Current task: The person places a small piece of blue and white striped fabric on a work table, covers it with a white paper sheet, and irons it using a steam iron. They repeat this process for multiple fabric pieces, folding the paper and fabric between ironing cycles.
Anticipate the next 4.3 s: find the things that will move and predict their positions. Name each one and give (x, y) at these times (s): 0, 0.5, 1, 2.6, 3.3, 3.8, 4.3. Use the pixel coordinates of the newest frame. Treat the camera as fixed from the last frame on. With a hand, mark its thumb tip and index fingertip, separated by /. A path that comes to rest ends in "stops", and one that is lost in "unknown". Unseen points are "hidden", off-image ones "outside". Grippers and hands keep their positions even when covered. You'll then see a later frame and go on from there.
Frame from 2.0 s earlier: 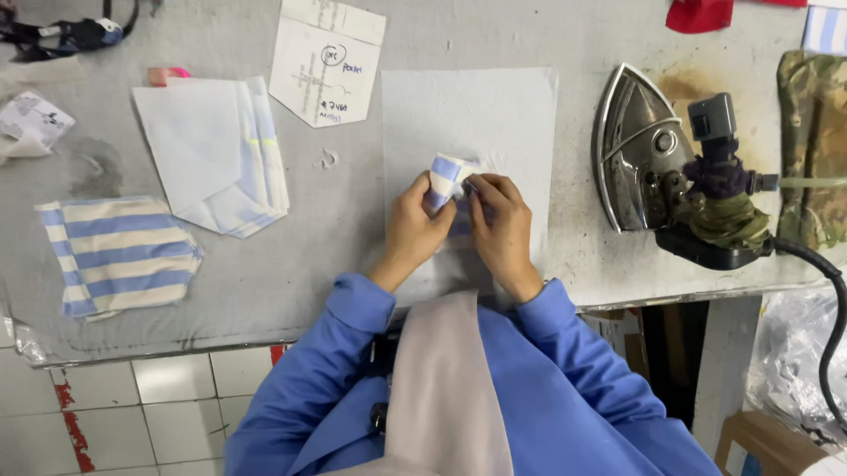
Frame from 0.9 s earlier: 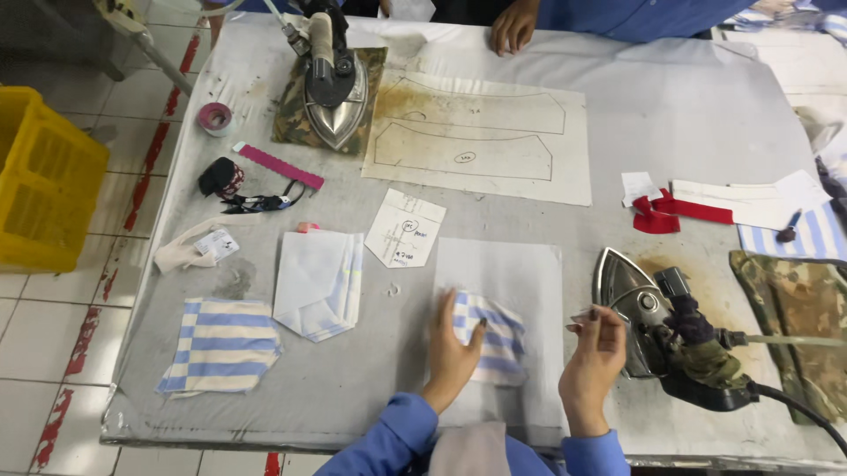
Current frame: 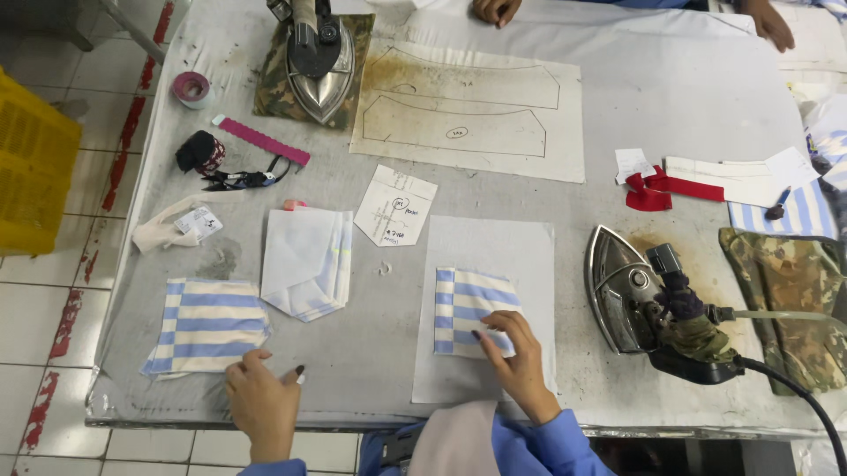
white pocket template card: (396, 206) (396, 206) (396, 206) hidden (481, 365) (556, 300) (484, 324)
left hand: (293, 375)/(265, 358) (465, 317)/(464, 284) (450, 317)/(452, 291) (440, 324)/(436, 306) (447, 350)/(447, 345) (443, 320)/(447, 299) (445, 328)/(443, 315)
right hand: (479, 334)/(484, 322) (481, 327)/(492, 291) (486, 331)/(508, 297) unknown

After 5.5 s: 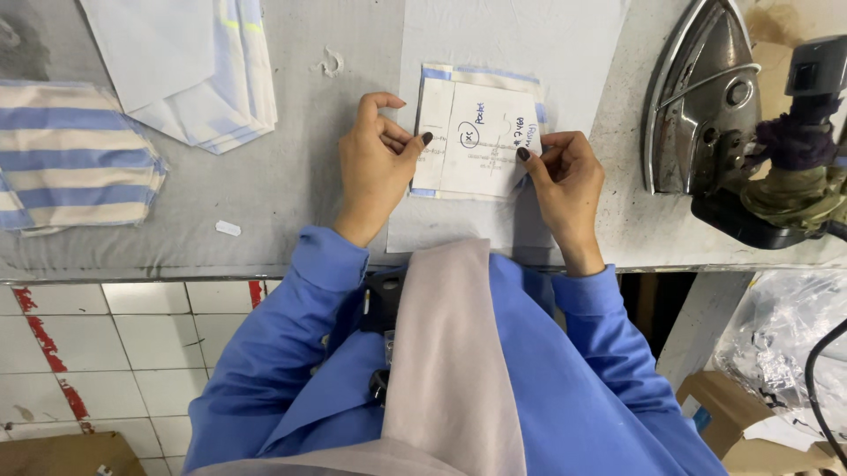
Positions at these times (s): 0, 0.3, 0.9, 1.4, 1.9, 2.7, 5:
left hand: (419, 140)/(399, 108) (418, 140)/(399, 111) (448, 165)/(481, 122) (464, 175)/(512, 131) (473, 182)/(504, 126) (460, 164)/(493, 117) (416, 174)/(476, 121)
right hand: (526, 150)/(542, 142) (525, 151)/(540, 143) (525, 151)/(540, 142) (555, 195)/(554, 183) (521, 216)/(510, 201) (490, 210)/(475, 196) unknown

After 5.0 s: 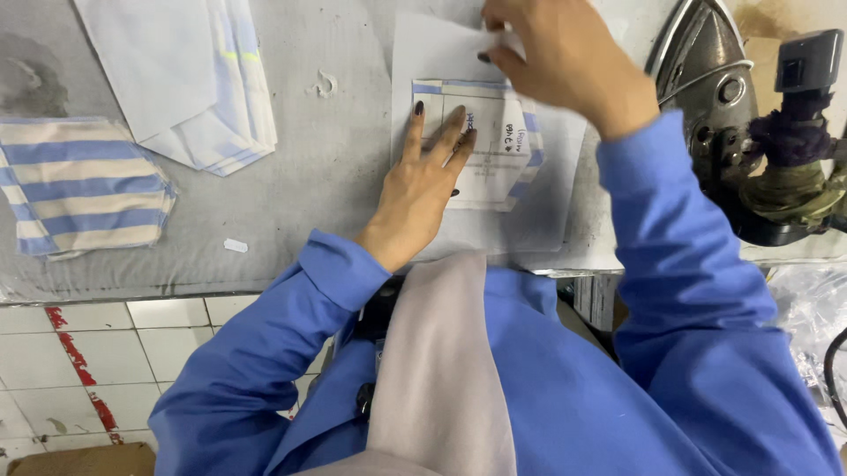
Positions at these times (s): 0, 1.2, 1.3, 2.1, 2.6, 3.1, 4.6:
white paper sheet: hidden (485, 165) (487, 163) (464, 168) (467, 169) (469, 169) (472, 183)
steam iron with camouflage-wrapped handle: (741, 126) (741, 126) (741, 126) (741, 126) (741, 126) (741, 126) (531, 75)
left hand: (415, 185)/(472, 131) (452, 187)/(493, 161) (453, 194)/(498, 170) (456, 185)/(477, 163) (440, 191)/(479, 172) (430, 185)/(477, 167) (465, 207)/(484, 185)

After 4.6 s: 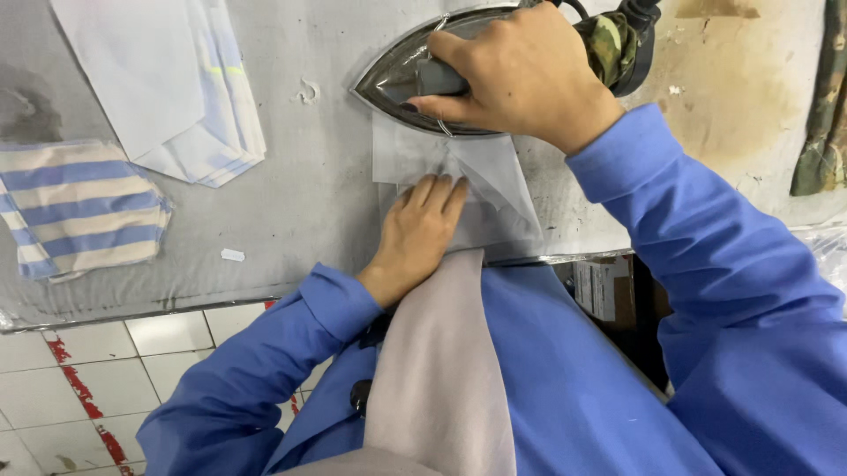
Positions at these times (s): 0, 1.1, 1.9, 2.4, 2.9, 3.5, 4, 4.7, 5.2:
white paper sheet: (453, 178) (462, 163) (462, 174) (463, 173) (463, 144) (445, 141) (449, 136) (442, 133) (431, 117)
steam iron with camouflage-wrapped handle: (496, 69) (500, 69) (500, 69) (500, 69) (500, 69) (546, 73) (579, 183) (519, 200) (471, 177)
left hand: (446, 201)/(463, 178) (449, 198)/(472, 180) (434, 173)/(418, 175) (439, 172)/(439, 174) (427, 169)/(415, 168) (426, 167)/(400, 167) (420, 164)/(393, 162) (416, 152)/(400, 142) (302, 124)/(302, 115)
right hand: (415, 101)/(465, 57) (483, 187)/(488, 173) (484, 211)/(478, 194) (472, 203)/(466, 216) (485, 159)/(454, 170) (485, 85)/(532, 61) (527, 251)/(541, 214) (456, 257)/(489, 224) (398, 217)/(429, 180)

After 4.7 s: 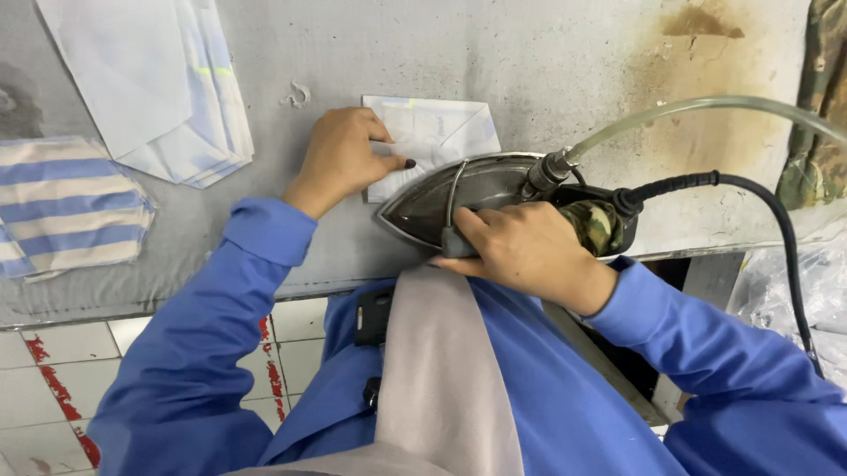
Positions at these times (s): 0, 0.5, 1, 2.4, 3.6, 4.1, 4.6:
white paper sheet: (427, 140) (414, 125) (414, 125) (414, 125) (451, 155) stops
steam iron with camouflage-wrapped handle: (506, 209) (459, 185) (435, 174) (504, 185) (706, 133) stops
left hand: (405, 158)/(389, 147) (290, 128)/(289, 118) (234, 186)/(235, 176) (287, 205)/(309, 201) (418, 197)/(428, 88) (371, 171)/(378, 144) (429, 193)/(420, 169)
right hand: (441, 265)/(475, 232) (383, 223)/(415, 187) (342, 239)/(358, 174) (441, 227)/(437, 188) (468, 177)/(502, 139) (480, 182)/(457, 171) (522, 209)/(500, 172)

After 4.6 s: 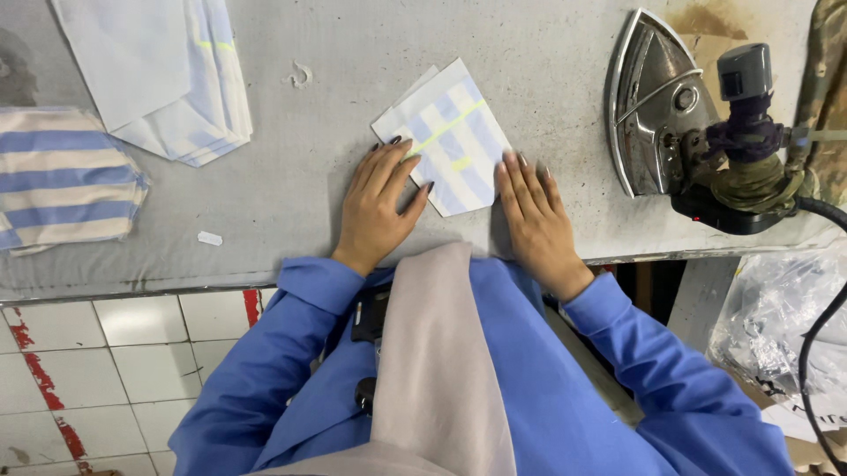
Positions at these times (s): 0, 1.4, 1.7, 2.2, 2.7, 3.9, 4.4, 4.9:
white paper sheet: (445, 140) (432, 139) (432, 139) (432, 139) (432, 139) (502, 156) (483, 187) (482, 172)
steam iron with camouflage-wrapped handle: (701, 130) (486, 123) (452, 132) (525, 183) (533, 105) (712, 130) stops
left hand: (427, 182)/(419, 157) (329, 174)/(332, 164) (251, 179)/(242, 163) (253, 175)/(248, 160) (248, 176)/(245, 162) (477, 212)/(492, 109) (460, 196)/(441, 181) (415, 167)/(387, 129)
right hand: (519, 202)/(498, 163) (413, 131)/(446, 106) (368, 162)/(396, 128) (455, 229)/(483, 197) (489, 52)/(534, 33) (531, 157)/(528, 160) (494, 203)/(507, 177) (497, 129)/(507, 107)

